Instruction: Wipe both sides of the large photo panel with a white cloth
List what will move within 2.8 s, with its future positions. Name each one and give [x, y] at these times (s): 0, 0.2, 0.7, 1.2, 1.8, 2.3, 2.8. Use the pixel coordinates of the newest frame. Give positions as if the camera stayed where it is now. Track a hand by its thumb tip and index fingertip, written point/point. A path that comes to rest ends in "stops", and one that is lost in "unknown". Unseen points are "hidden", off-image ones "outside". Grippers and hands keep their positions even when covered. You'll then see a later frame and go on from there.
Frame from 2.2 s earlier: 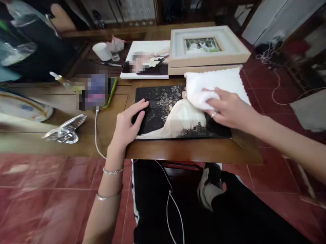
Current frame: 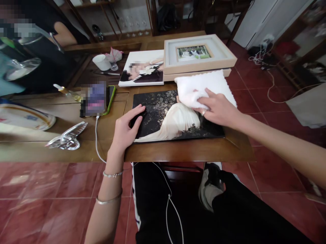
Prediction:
white cloth: [205, 90] [209, 117] [199, 105] [204, 94] [195, 111] [202, 95] [187, 116]
right hand: [197, 106]/[196, 109] [203, 140]/[197, 142] [195, 126]/[190, 124] [197, 114]/[189, 111] [190, 133]/[180, 131] [193, 114]/[185, 109] [181, 140]/[174, 137]

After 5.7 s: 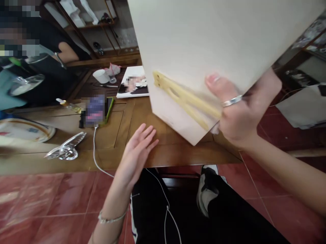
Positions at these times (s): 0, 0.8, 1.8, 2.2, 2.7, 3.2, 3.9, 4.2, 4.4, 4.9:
large photo panel with white back and stand: [209, 58] [159, 129] [169, 127] stops
white cloth: hidden [266, 56] [196, 115] [195, 113] [189, 100] [198, 130] [188, 98] [193, 123] [196, 139] [181, 100]
left hand: [147, 134]/[147, 120] [123, 131]/[126, 128] [145, 128]/[133, 119] [144, 130]/[143, 118] [141, 128]/[144, 117] stops
right hand: [211, 76]/[204, 67] [232, 99]/[232, 88] [192, 133]/[178, 130] [194, 131]/[180, 131] [184, 117]/[174, 112] [193, 151]/[182, 151] [182, 113]/[171, 109] [183, 141]/[175, 138] [188, 161]/[182, 161] [173, 116]/[162, 111]

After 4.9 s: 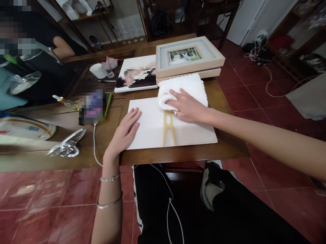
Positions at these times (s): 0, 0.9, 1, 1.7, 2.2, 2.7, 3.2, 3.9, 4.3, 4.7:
white cloth: [182, 92] [177, 104] [176, 94] [171, 141] [167, 95] [167, 143] [166, 100] [168, 121] [150, 95] [178, 91]
left hand: [140, 123]/[143, 112] [139, 122]/[143, 112] [139, 122]/[143, 112] [138, 122]/[143, 112] [139, 122]/[141, 110] [137, 122]/[140, 110] [133, 120]/[138, 109] [136, 122]/[138, 111] stops
right hand: [175, 110]/[163, 104] [171, 126]/[160, 122] [168, 112]/[158, 107] [153, 167]/[151, 160] [156, 111]/[149, 106] [146, 172]/[147, 162] [153, 120]/[148, 113] [160, 144]/[154, 141] [141, 113]/[134, 110] [173, 107]/[166, 106]

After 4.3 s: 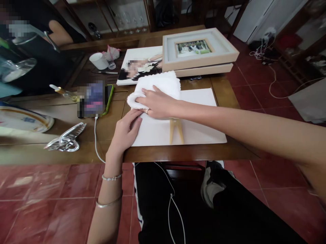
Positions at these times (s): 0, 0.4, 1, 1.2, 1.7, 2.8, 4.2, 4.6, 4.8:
white cloth: [155, 89] [186, 87] [217, 115] [217, 134] [206, 82] [206, 91] [200, 89] [189, 135] [188, 122]
right hand: [145, 108]/[138, 105] [179, 103]/[171, 101] [215, 140]/[200, 141] [215, 159]/[199, 160] [200, 96]/[195, 99] [196, 112]/[188, 107] [184, 105]/[177, 103] [176, 166]/[177, 163] [178, 147]/[170, 144]

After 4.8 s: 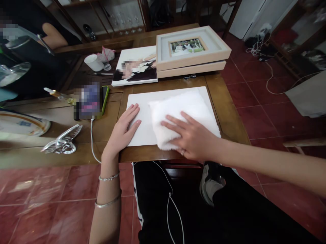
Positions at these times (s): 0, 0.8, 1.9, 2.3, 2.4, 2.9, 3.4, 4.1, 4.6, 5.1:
white cloth: [183, 121] [182, 118] [173, 105] [172, 125] [169, 108] [167, 96] [166, 124] [152, 116] [170, 110] [139, 92]
left hand: [142, 121]/[142, 107] [142, 121]/[142, 107] [140, 119]/[142, 107] [140, 120]/[142, 107] [140, 120]/[142, 107] [139, 120]/[142, 107] [139, 119]/[143, 107] [117, 115]/[130, 101] [136, 116]/[140, 108] [138, 118]/[144, 115]
right hand: [174, 145]/[167, 142] [164, 146]/[163, 142] [158, 131]/[154, 126] [159, 151]/[152, 144] [159, 135]/[151, 128] [153, 118]/[146, 112] [153, 150]/[147, 145] [139, 140]/[135, 137] [163, 131]/[157, 132] [130, 104]/[129, 109]

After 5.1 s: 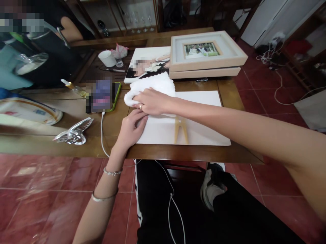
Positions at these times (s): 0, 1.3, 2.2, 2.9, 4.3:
white cloth: [151, 91] [217, 111] [219, 137] [211, 85] [192, 118]
right hand: [142, 102]/[139, 107] [208, 132]/[199, 132] [204, 162]/[209, 167] [202, 101]/[194, 105] [178, 143]/[169, 139]

